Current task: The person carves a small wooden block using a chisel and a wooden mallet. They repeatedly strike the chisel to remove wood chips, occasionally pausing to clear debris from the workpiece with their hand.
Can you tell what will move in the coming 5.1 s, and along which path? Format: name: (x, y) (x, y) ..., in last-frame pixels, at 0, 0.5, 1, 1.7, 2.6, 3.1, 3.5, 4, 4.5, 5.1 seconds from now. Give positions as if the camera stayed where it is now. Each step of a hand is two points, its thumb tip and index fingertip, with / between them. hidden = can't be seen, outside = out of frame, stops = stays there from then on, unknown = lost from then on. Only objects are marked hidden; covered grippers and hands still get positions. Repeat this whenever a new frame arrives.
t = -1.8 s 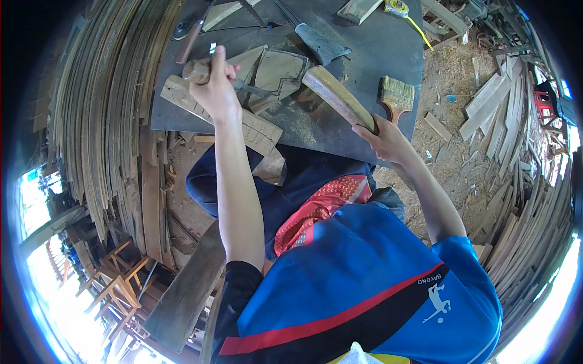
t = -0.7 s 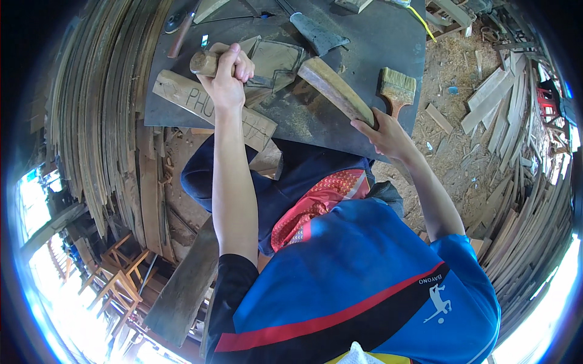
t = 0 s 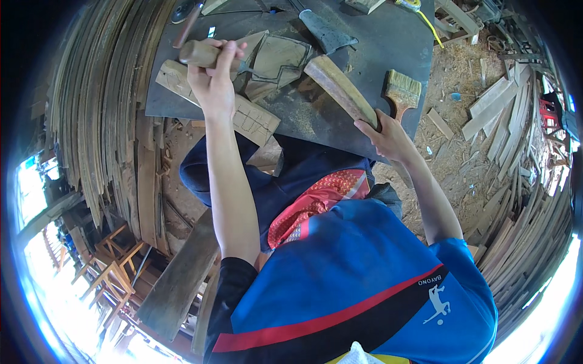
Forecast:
wooden-handled chisel: (219, 60) (235, 58) (243, 41) (244, 42) (256, 46) (262, 48) (243, 43) (265, 50) (255, 31) (223, 64)
long wooden mallet: (356, 105) (357, 106) (357, 106) (357, 107) (323, 54) (318, 51) (363, 78) (338, 97) (335, 95) (332, 92)
left hand: (231, 42)/(221, 43) (269, 43)/(258, 48) (270, 20)/(262, 27) (268, 20)/(261, 32) (293, 29)/(292, 35) (292, 28)/(287, 37) (272, 26)/(265, 37) (293, 41)/(287, 48) (287, 17)/(278, 25) (246, 43)/(239, 54)
right hand: (357, 123)/(370, 127) (357, 125)/(369, 127) (357, 124)/(369, 127) (358, 126)/(369, 128) (336, 93)/(380, 64) (337, 78)/(374, 57) (354, 93)/(362, 100) (333, 108)/(345, 120) (330, 109)/(346, 112) (331, 110)/(347, 114)

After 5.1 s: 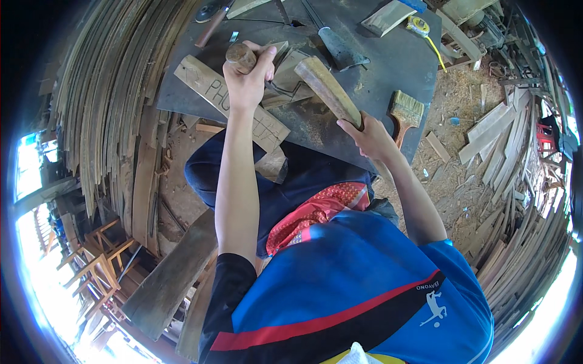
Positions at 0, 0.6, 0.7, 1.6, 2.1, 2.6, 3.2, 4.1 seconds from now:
wooden-handled chisel: (248, 65) (252, 64) (258, 66) (250, 64) (273, 60) (265, 69) (262, 53) (218, 79)
long wooden mallet: (343, 106) (343, 106) (343, 105) (343, 105) (384, 54) (307, 55) (290, 18) (330, 107)
left hand: (272, 49)/(264, 58) (280, 52)/(275, 62) (286, 56)/(281, 66) (275, 52)/(272, 59) (297, 58)/(291, 64) (293, 55)/(289, 60) (288, 48)/(283, 57) (208, 60)/(210, 75)
right hand: (340, 123)/(353, 128) (341, 122)/(355, 128) (340, 123)/(355, 129) (340, 123)/(357, 128) (363, 87)/(378, 69) (339, 93)/(366, 66) (316, 72)/(355, 37) (326, 119)/(339, 127)

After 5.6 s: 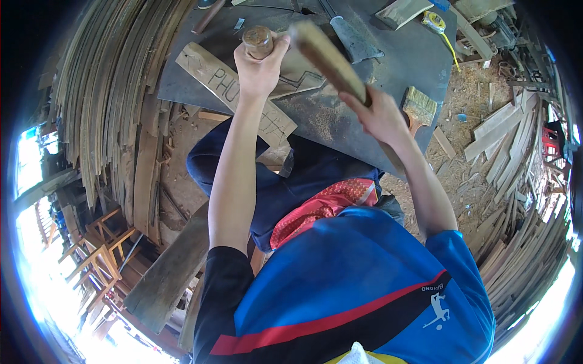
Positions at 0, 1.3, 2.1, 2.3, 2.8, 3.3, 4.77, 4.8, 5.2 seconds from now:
wooden-handled chisel: (259, 47) (251, 51) (253, 38) (231, 44) (216, 63) (227, 53) (248, 62) (247, 63) (257, 50)
long wooden mallet: (348, 82) (303, 17) (369, 44) (353, 99) (347, 109) (345, 107) (386, 127) stops
left hand: (283, 36)/(279, 43) (280, 35)/(275, 43) (279, 32)/(274, 39) (241, 25)/(235, 35) (207, 41)/(211, 56) (214, 31)/(219, 43) (258, 46)/(258, 59) (253, 46)/(254, 58) (277, 41)/(274, 54)
right hand: (342, 96)/(358, 96) (316, 49)/(364, 29) (359, 74)/(372, 79) (349, 114)/(361, 122) (344, 123)/(354, 130) (345, 125)/(362, 131) (386, 141)/(393, 148) stops

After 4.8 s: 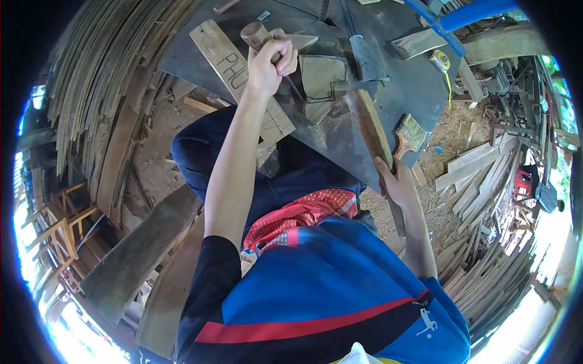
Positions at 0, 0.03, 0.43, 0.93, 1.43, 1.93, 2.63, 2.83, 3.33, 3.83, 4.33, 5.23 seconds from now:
wooden-handled chisel: (271, 53) (270, 54) (284, 44) (305, 46) (312, 46) (287, 57) (320, 56) (323, 56) (326, 66) (328, 66) (323, 64) (341, 61)
long wooden mallet: (377, 146) (377, 145) (376, 146) (376, 147) (409, 72) (398, 110) (396, 105) (405, 88) (373, 84) (381, 78) (377, 75) (399, 69)
left hand: (286, 41)/(281, 53) (281, 39)/(277, 51) (307, 41)/(299, 53) (329, 54)/(320, 61) (334, 57)/(329, 62) (309, 58)/(305, 65) (343, 65)/(335, 68) (345, 66)/(339, 69) (354, 70)/(349, 73) (352, 67)/(346, 73) (350, 68)/(347, 71) (360, 73)/(348, 76)
right hand: (376, 158)/(379, 166) (377, 158)/(380, 167) (376, 159)/(379, 167) (376, 158)/(381, 167) (409, 119)/(413, 120) (399, 137)/(398, 144) (397, 140)/(398, 143) (403, 135)/(410, 137) (380, 130)/(411, 120) (388, 127)/(418, 116) (387, 122)/(417, 108) (418, 109)/(429, 112)

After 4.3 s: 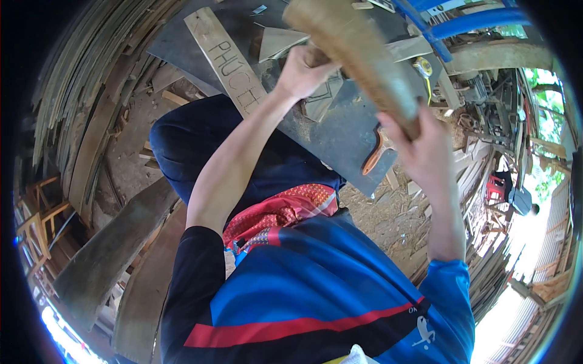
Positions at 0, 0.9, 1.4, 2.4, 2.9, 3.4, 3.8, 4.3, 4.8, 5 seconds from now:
wooden-handled chisel: (316, 57) (333, 57) (331, 65) (303, 44) (269, 70) (276, 158) (246, 109) (274, 76) (231, 72) (218, 87)
long wooden mallet: (373, 68) (392, 66) (373, 73) (385, 97) (351, 130) (349, 126) (352, 126) (352, 127) (375, 125) (366, 118)
left hand: (342, 64)/(338, 66) (351, 70)/(337, 72) (347, 68)/(341, 72) (326, 49)/(316, 56) (280, 52)/(277, 55) (299, 146)/(296, 144) (267, 84)/(263, 97) (304, 65)/(296, 76) (215, 39)/(216, 63) (184, 55)/(192, 78)
right hand: (381, 111)/(407, 102) (409, 102)/(417, 108) (402, 117)/(417, 114) (378, 112)/(376, 125) (346, 132)/(346, 145) (342, 134)/(345, 144) (346, 132)/(350, 146) (347, 131)/(351, 146) (369, 132)/(379, 146) (359, 127)/(372, 139)

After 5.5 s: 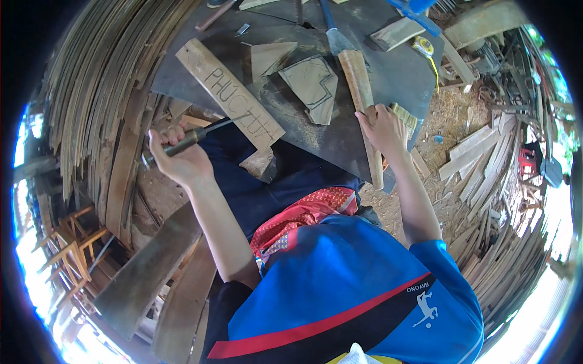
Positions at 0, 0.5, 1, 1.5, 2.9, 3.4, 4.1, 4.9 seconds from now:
wooden-handled chisel: (189, 139) (192, 146) (196, 132) (236, 109) (349, 70) (337, 65) (337, 67) (344, 77)
long wooden mallet: (365, 109) (364, 106) (364, 106) (364, 106) (364, 106) (364, 118) (364, 115) (465, 107)
small carved wooden block: (312, 86) (310, 84) (308, 90) (309, 100) (326, 120) stops
left hand: (148, 133)/(163, 144) (160, 140)/(176, 148) (171, 116)/(182, 128) (227, 75)/(229, 95) (373, 77)/(363, 78) (364, 66)/(355, 68) (363, 68)/(355, 73) (371, 87)/(358, 92)
right hand: (359, 113)/(377, 112) (313, 119)/(338, 99) (342, 108)/(329, 112) (333, 125)/(323, 141) (376, 120)/(378, 114) (361, 130)/(379, 118) (357, 129)/(375, 121) (447, 135)/(454, 115)

